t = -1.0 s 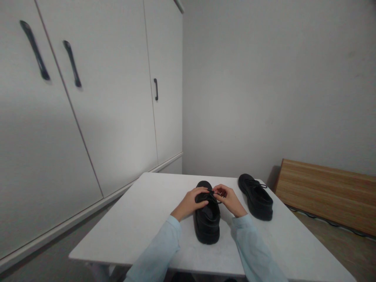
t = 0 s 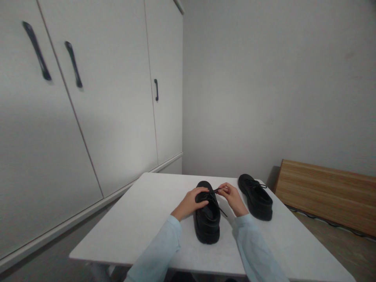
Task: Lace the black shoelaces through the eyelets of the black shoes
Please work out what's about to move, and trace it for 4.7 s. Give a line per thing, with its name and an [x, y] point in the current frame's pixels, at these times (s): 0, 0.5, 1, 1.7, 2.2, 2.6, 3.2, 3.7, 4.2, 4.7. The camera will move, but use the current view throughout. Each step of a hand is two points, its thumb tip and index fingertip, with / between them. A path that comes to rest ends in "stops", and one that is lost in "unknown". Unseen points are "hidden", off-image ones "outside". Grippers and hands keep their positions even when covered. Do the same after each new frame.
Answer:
black shoelace: [216, 192] [217, 191] [217, 190] [217, 189] [216, 197] [215, 191] [204, 194] [204, 195] [204, 195] [200, 196]
left hand: [208, 203]/[210, 192] [208, 203]/[209, 191] [208, 203]/[209, 191] [208, 203]/[209, 191] [208, 203]/[209, 192] [208, 203]/[209, 192] [201, 191]/[201, 191] [206, 196]/[204, 196] [206, 194]/[204, 196] [203, 191]/[203, 193]
right hand: [217, 190]/[219, 189] [223, 187]/[224, 184] [223, 184]/[223, 183] [222, 187]/[218, 185] [214, 194]/[216, 198] [218, 189]/[218, 192] [210, 199]/[210, 186] [209, 204]/[208, 189] stops

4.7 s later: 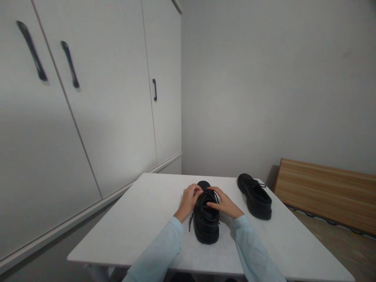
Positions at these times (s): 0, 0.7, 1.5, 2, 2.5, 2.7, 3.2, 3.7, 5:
black shoelace: [199, 196] [200, 195] [201, 192] [200, 193] [197, 191] [197, 190] [194, 187] stops
left hand: [202, 191]/[202, 193] [203, 191]/[201, 193] [203, 192]/[198, 189] [202, 198]/[200, 190] [199, 191]/[198, 189] [196, 189]/[195, 186] [193, 187]/[191, 184] stops

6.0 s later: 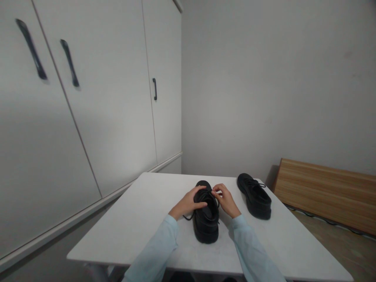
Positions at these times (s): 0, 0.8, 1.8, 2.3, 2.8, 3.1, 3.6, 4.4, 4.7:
right hand: [212, 191]/[213, 193] [212, 191]/[214, 192] [213, 191]/[213, 193] [214, 187]/[215, 191] [215, 187]/[216, 189] [216, 187]/[216, 187] [215, 190]/[214, 191] [217, 193]/[217, 193] [222, 190]/[222, 190]

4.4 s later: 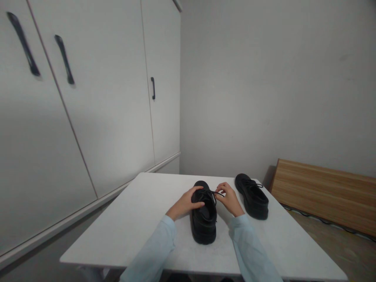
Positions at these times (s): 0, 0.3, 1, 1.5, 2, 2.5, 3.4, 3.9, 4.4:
black shoelace: [214, 193] [215, 190] [217, 189] [215, 191] [205, 193] [201, 193] stops
left hand: [204, 205]/[204, 188] [204, 205]/[203, 188] [205, 205]/[204, 188] [204, 204]/[204, 188] [201, 193]/[202, 189] [200, 192]/[198, 193] [200, 194]/[198, 194] [199, 191]/[197, 193] [199, 190]/[196, 188]
right hand: [216, 193]/[216, 193] [221, 191]/[220, 190] [227, 184]/[226, 186] [224, 193]/[219, 180] [206, 199]/[205, 187] [206, 199]/[205, 187] [206, 199]/[206, 188] [206, 199]/[209, 191] [206, 199]/[208, 192]

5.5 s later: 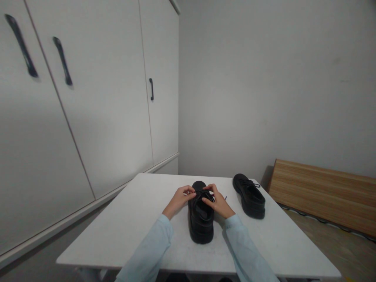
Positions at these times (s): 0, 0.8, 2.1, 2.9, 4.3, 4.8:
black shoelace: [197, 193] [196, 193] [194, 191] [190, 185] [187, 203] [208, 193]
left hand: [197, 194]/[195, 194] [193, 187]/[191, 189] [193, 191]/[193, 192] [186, 182]/[186, 184] [190, 185]/[190, 201] [196, 194]/[197, 188]
right hand: [203, 199]/[206, 190] [203, 199]/[206, 190] [203, 199]/[206, 190] [203, 199]/[206, 190] [207, 191]/[204, 190] [208, 190]/[208, 191]

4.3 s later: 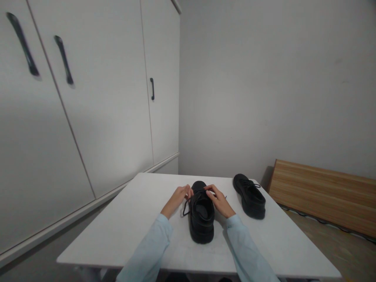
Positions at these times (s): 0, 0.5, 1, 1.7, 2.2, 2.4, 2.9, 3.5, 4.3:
black shoelace: [187, 203] [208, 193] [208, 193] [209, 194] stops
left hand: [190, 184]/[190, 201] [196, 194]/[198, 188] [196, 195]/[200, 190] [197, 195]/[200, 188] [201, 206]/[201, 187] stops
right hand: [207, 191]/[205, 190] [208, 190]/[208, 191] [208, 191]/[209, 193] [209, 191]/[209, 193] [210, 190]/[210, 192] [210, 190]/[210, 192] [209, 190]/[210, 192] [211, 188]/[211, 190] [211, 187]/[212, 188]

